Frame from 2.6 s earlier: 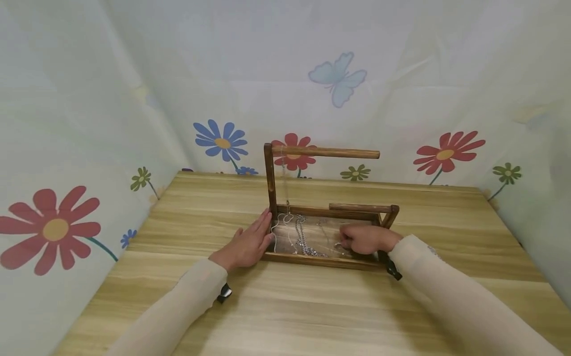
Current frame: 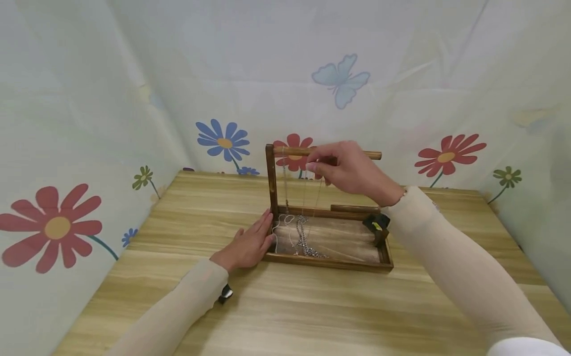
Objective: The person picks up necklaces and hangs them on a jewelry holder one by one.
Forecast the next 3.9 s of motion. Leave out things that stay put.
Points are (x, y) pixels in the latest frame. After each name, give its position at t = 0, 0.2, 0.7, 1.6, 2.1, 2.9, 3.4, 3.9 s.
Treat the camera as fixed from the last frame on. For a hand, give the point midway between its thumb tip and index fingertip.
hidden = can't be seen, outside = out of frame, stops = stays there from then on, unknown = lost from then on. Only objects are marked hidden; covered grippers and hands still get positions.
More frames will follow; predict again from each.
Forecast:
thin gold necklace: (310, 202) (314, 195) (326, 188) (345, 187) (356, 184) (374, 180) (382, 176) (384, 172)
right hand: (302, 170) (305, 162) (320, 155) (342, 150) (354, 145) (371, 142) (382, 137) (387, 132)

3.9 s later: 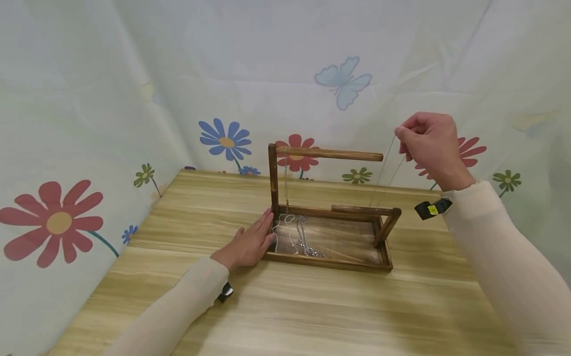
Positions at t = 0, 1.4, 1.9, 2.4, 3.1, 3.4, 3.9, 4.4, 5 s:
thin gold necklace: (385, 173) (372, 175) (359, 175) (347, 174) (333, 172) (329, 174) (322, 174) (315, 177) (306, 179)
right hand: (388, 133) (365, 136) (354, 138) (344, 138) (329, 138) (322, 138) (315, 139) (308, 139) (300, 143)

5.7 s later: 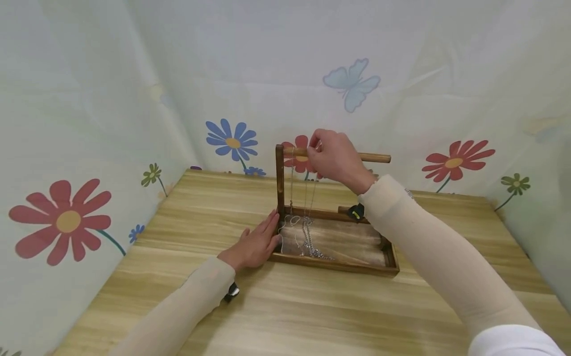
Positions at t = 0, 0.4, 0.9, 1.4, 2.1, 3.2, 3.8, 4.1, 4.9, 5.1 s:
thick silver chain necklace: (310, 245) (310, 245) (310, 245) (310, 245) (315, 243) (317, 239) (322, 235) (322, 221) (320, 193) (322, 189)
right hand: (303, 153) (303, 155) (305, 180) (302, 236) (326, 248) (325, 234) (319, 217) (318, 195) (321, 145) (323, 140)

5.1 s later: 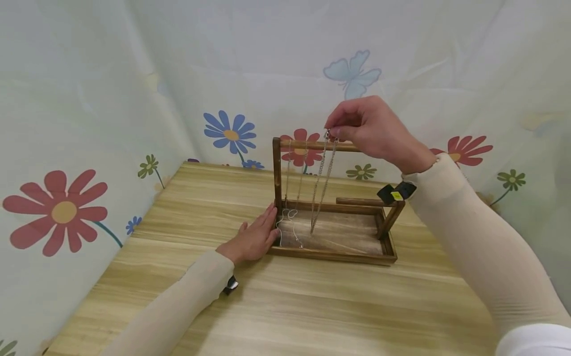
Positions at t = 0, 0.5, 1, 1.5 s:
thick silver chain necklace: (321, 183) (335, 179) (356, 174) (377, 174)
right hand: (323, 133) (335, 130) (356, 128) (381, 121)

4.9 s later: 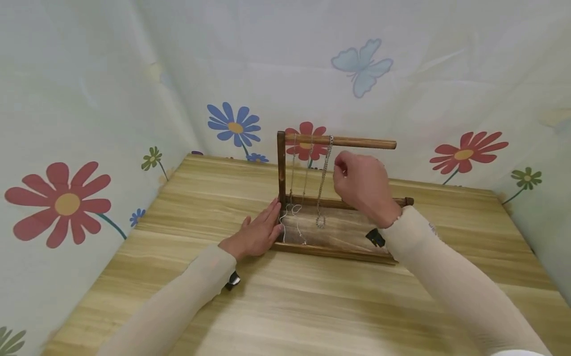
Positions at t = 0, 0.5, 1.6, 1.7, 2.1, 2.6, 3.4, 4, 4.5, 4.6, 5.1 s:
thin silver necklace: (291, 222) (291, 222) (291, 223) (291, 224) (295, 224) (299, 220) (312, 205) (333, 191) (354, 185) (357, 185) (378, 181)
right hand: (328, 170) (298, 235) (302, 229) (297, 228) (297, 216) (295, 204) (309, 177) (330, 163) (351, 159) (355, 158) (381, 143)

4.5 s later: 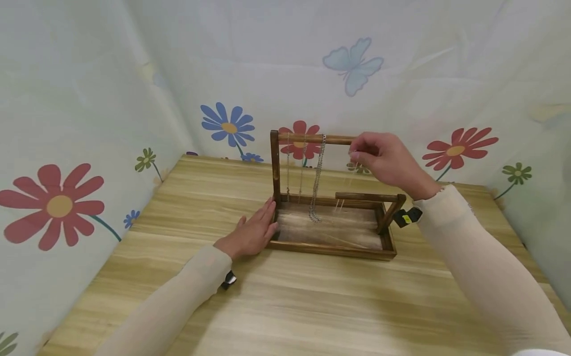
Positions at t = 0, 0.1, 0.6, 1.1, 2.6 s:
thin silver necklace: (347, 183) (350, 182) (371, 178) (379, 170) (354, 175)
right hand: (343, 157) (347, 156) (373, 140) (383, 127) (345, 139)

